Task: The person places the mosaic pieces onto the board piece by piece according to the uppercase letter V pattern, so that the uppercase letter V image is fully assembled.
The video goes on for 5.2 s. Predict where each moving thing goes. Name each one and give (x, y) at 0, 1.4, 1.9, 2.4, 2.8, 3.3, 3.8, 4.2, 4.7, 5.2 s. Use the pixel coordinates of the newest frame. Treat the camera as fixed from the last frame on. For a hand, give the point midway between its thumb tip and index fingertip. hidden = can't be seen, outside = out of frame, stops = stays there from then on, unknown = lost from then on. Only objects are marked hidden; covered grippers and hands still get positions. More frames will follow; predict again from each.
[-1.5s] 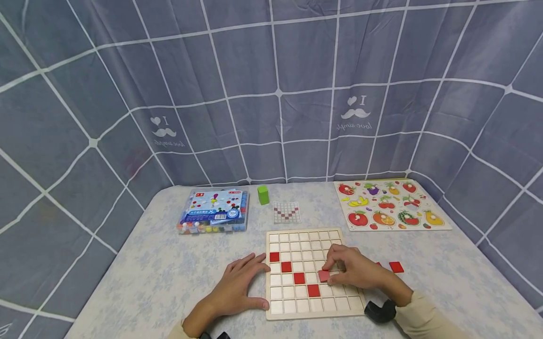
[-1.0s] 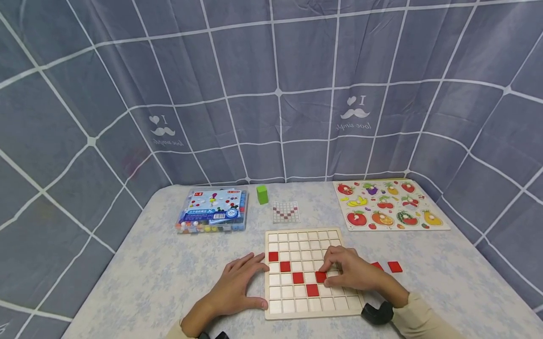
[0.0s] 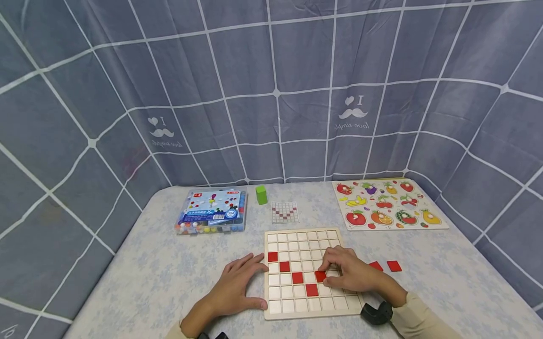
red square mosaic tile: (394, 266) (394, 266) (394, 266) (394, 266) (394, 266) (393, 265) (394, 264) (393, 266) (369, 255) (334, 258)
right hand: (319, 279) (322, 279) (322, 277) (338, 263) (386, 267) (390, 267) (391, 268) (389, 266) (367, 258) (331, 262)

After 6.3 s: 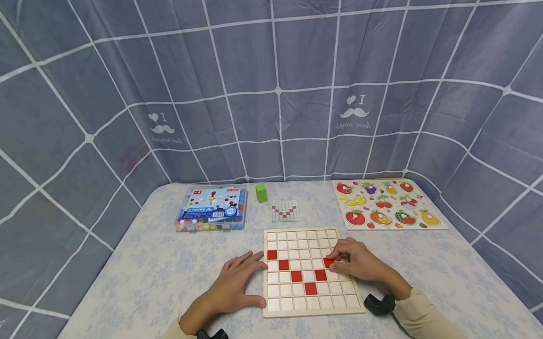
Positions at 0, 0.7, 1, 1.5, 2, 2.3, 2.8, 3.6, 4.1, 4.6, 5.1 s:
red square mosaic tile: (374, 266) (374, 266) (374, 266) (374, 266) (374, 266) (374, 266) (374, 266) (375, 266) (373, 266) (365, 260) (343, 254)
right hand: (326, 266) (326, 265) (327, 264) (332, 257) (361, 270) (363, 270) (368, 270) (378, 270) (373, 270) (364, 262) (343, 255)

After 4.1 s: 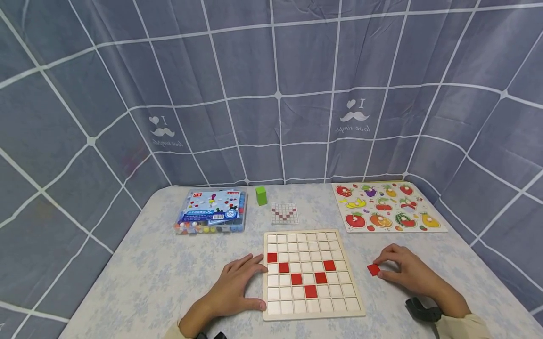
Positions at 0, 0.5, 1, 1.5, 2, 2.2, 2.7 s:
red square mosaic tile: (373, 269) (365, 263) (343, 257) (338, 255) stops
right hand: (373, 273) (364, 265) (343, 258) (338, 258) stops

